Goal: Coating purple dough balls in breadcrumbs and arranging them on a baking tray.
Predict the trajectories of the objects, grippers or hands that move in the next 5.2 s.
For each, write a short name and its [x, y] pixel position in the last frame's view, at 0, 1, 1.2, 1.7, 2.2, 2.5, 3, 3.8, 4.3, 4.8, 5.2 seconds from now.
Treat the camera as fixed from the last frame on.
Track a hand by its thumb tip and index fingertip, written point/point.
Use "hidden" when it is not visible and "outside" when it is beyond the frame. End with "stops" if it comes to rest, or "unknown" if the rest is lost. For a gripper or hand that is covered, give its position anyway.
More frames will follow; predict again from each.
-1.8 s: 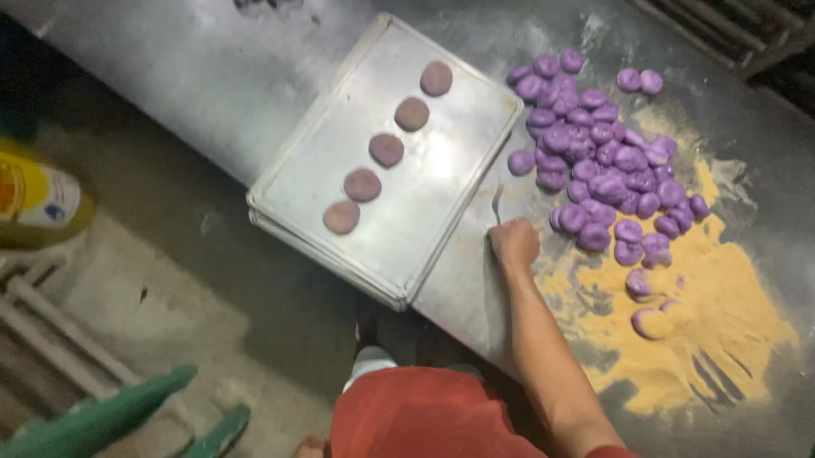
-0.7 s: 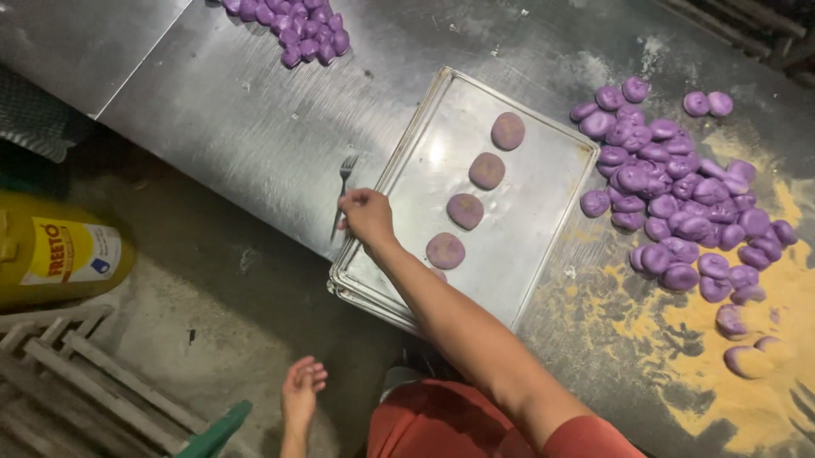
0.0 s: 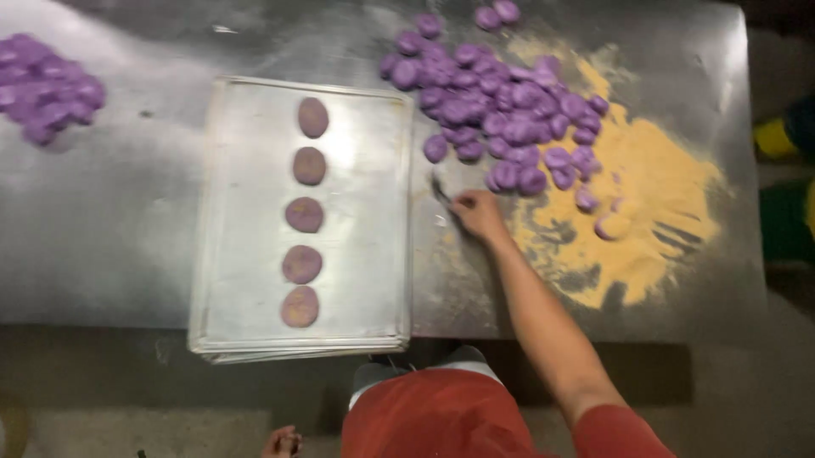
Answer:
metal fork: [442, 193] [432, 211] stops
purple dough ball: hidden hidden hidden hidden hidden hidden hidden hidden [594, 255] [600, 283] [580, 277]
crumb-coated dough ball: hidden hidden hidden hidden hidden hidden hidden hidden hidden [631, 265] [652, 246]
crumb-coated dough ball: hidden hidden hidden hidden hidden [612, 235] [638, 241] [646, 242] [641, 255] [658, 248] [647, 254]
left hand: [283, 417]/[286, 417] [594, 200]/[559, 191] [562, 203]/[530, 196] [610, 187]/[577, 182] [627, 227]/[621, 203] [619, 236]/[614, 216] [597, 233]/[596, 225] [655, 255]/[663, 230] [627, 258]/[605, 253] [625, 285]/[614, 278] [603, 284]/[587, 266]
right hand: [454, 203]/[457, 200] [620, 190]/[635, 173] [644, 181]/[644, 171] [643, 209]/[641, 183] [648, 245]/[665, 228] [620, 246]/[636, 225] [653, 254]/[660, 232] [657, 252]/[662, 236] [656, 276]/[657, 249] [665, 256]/[674, 237] [651, 254]/[668, 242]

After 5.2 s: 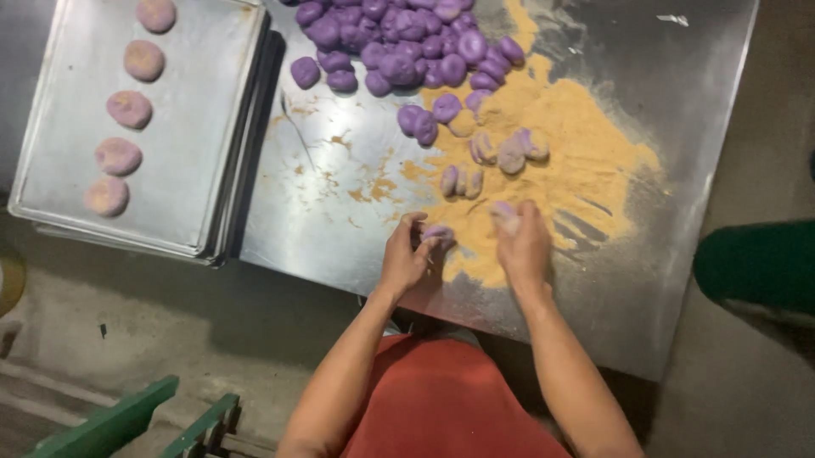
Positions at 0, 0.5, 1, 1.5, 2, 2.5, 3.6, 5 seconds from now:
purple dough ball: [436, 235] [301, 198] [291, 207] stops
crumb-coated dough ball: [504, 214] [337, 202] [331, 200] stops
crumb-coated dough ball: [507, 224] [352, 211] stops
crumb-coated dough ball: hidden hidden hidden hidden hidden hidden [333, 179] [297, 164]
purple dough ball: hidden hidden [448, 199] [484, 204] [484, 207] [474, 202] [343, 172] [343, 172]
crumb-coated dough ball: hidden hidden [472, 210] [538, 227] [496, 213] [508, 201] [368, 209] [368, 209]
left hand: [433, 239]/[424, 218] [310, 204]/[309, 191] [446, 213]/[455, 188] [490, 214]/[492, 200] [469, 219]/[485, 195] [466, 203]/[466, 195] [335, 180]/[322, 168] [469, 208]/[474, 194]
right hand: [498, 221]/[515, 211] [362, 201]/[380, 180] [457, 218]/[476, 189] [525, 234]/[536, 215] [496, 221]/[496, 202] [516, 224]/[510, 204] [412, 194]/[423, 180] [523, 223]/[534, 210]

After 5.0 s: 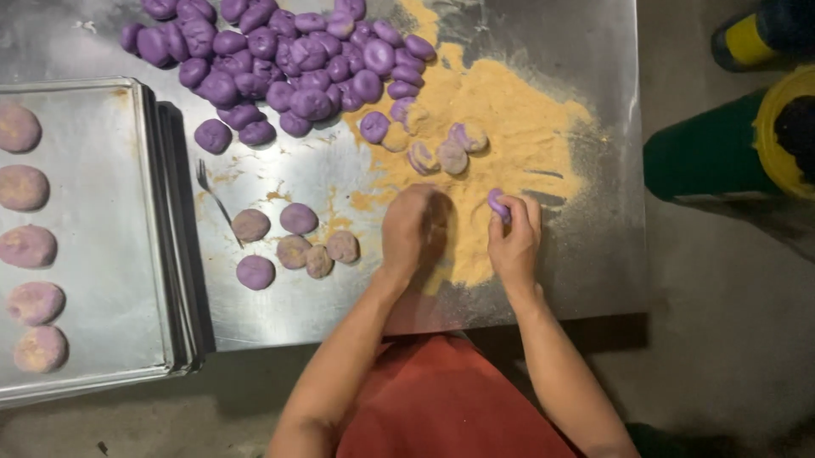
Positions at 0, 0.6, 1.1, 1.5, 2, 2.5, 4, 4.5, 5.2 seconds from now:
crumb-coated dough ball: [498, 204] [478, 226] [477, 223] [497, 218] [463, 202] [446, 199] [334, 209] stops
left hand: [436, 216]/[437, 202] [449, 216]/[447, 197] [444, 232]/[454, 205] [452, 231]/[453, 202] [431, 202]/[431, 182] [439, 210]/[434, 193] [458, 181]/[438, 162] [459, 192]/[454, 168] [452, 166]/[438, 116]
right hand: [494, 214]/[500, 197] [480, 226]/[478, 212] [466, 244]/[465, 226] [486, 224]/[492, 199] [452, 197]/[463, 171] [460, 196]/[455, 176] [482, 181]/[495, 167] [466, 190]/[466, 163] [497, 178]/[500, 130]

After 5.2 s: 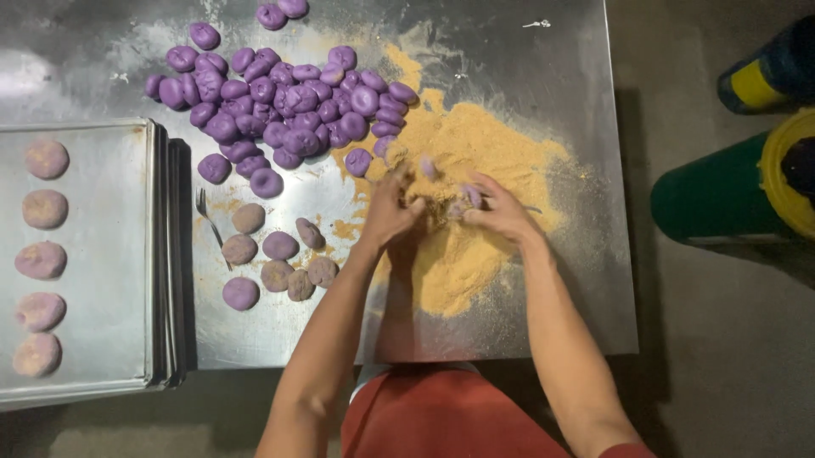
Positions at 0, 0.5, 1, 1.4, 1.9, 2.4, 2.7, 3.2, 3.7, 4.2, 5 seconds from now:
left hand: [424, 202]/[412, 157] [419, 204]/[406, 180] [426, 209]/[430, 192] [405, 195]/[399, 191] [272, 264]/[238, 251] [414, 192]/[403, 156] [404, 185]/[388, 156] [365, 170]/[361, 156] [409, 198]/[394, 179] [381, 195]/[391, 187] [404, 182]/[398, 171]
right hand: [458, 213]/[464, 169] [453, 213]/[451, 207] [447, 214]/[446, 183] [420, 203]/[431, 173] [402, 205]/[414, 172] [425, 189]/[417, 158] [414, 199]/[426, 155] [413, 194]/[414, 167] [432, 201]/[425, 172] [476, 176]/[479, 191] [430, 182]/[433, 170]

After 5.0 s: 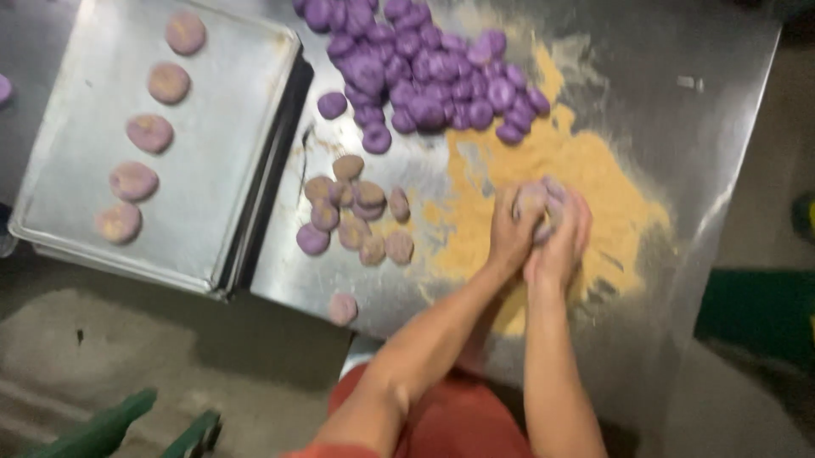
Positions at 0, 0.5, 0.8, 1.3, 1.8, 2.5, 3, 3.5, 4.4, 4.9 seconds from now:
crumb-dusted purple dough ball: [341, 308] [341, 308] [341, 308] [334, 257] hidden hidden [318, 265] stops
crumb-dusted purple dough ball: hidden [473, 177] [473, 177] [480, 172] [451, 152] [459, 150] [569, 284] hidden hidden hidden
purple dough ball: [376, 139] [376, 139] [376, 139] [376, 139] [383, 141] [375, 132] [501, 233] [507, 236] [533, 195] hidden
purple dough ball: hidden hidden hidden hidden hidden [440, 137] [543, 234] [543, 234] [560, 209] [575, 232]
left hand: [540, 199]/[535, 185] [406, 209]/[409, 195] [300, 249]/[282, 232] [324, 261]/[302, 234] [381, 140]/[371, 117] [380, 134]/[372, 117] [487, 239]/[487, 213] [420, 256]/[414, 226] [544, 246]/[542, 194] [559, 239]/[565, 220]
right hand: [571, 210]/[570, 199] [417, 207]/[414, 200] [338, 223]/[332, 192] [477, 176]/[489, 155] [446, 151]/[454, 132] [442, 145]/[454, 131] [572, 273]/[575, 268] [458, 255]/[479, 228] [561, 220]/[572, 177] [571, 230]/[574, 220]

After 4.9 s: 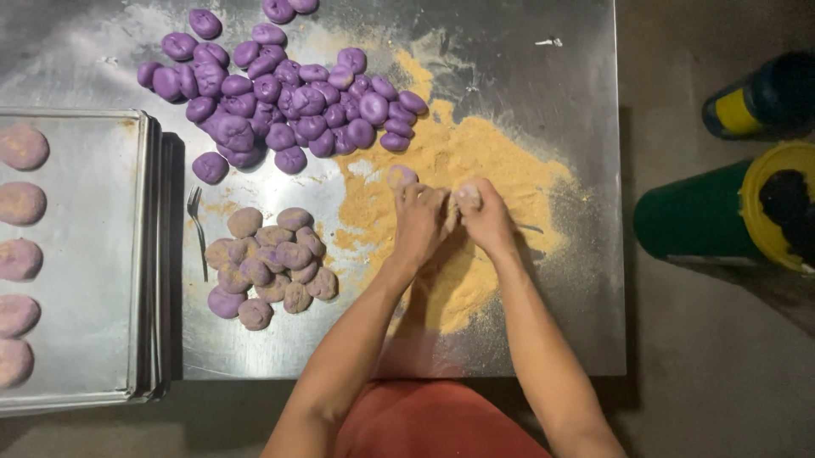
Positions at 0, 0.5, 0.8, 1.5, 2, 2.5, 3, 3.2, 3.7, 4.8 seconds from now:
purple dough ball: [467, 196] [460, 198] [456, 200] [446, 202] hidden hidden hidden hidden hidden hidden
purple dough ball: [402, 178] [402, 178] [402, 178] [406, 208] [233, 222] hidden hidden hidden hidden hidden
bunch of purple dough balls: hidden [393, 117] [393, 117] [393, 117] [393, 117] [393, 117] [362, 156] [357, 165] [391, 202] [435, 207]
left hand: [450, 210]/[448, 190] [399, 245]/[397, 212] [364, 203]/[371, 194] [430, 195]/[424, 190] [270, 202]/[263, 192] [264, 154]/[237, 129] [304, 130]/[275, 112] [321, 150]/[302, 131] [396, 221]/[370, 190] [408, 245]/[400, 199]
right hand: [460, 196]/[461, 185] [443, 235]/[433, 208] [413, 225]/[398, 201] [448, 200]/[449, 189] [281, 210]/[270, 196] [419, 91]/[430, 74] [334, 98]/[341, 82] [341, 146]/[341, 134] [443, 223]/[444, 206] [460, 216]/[467, 207]

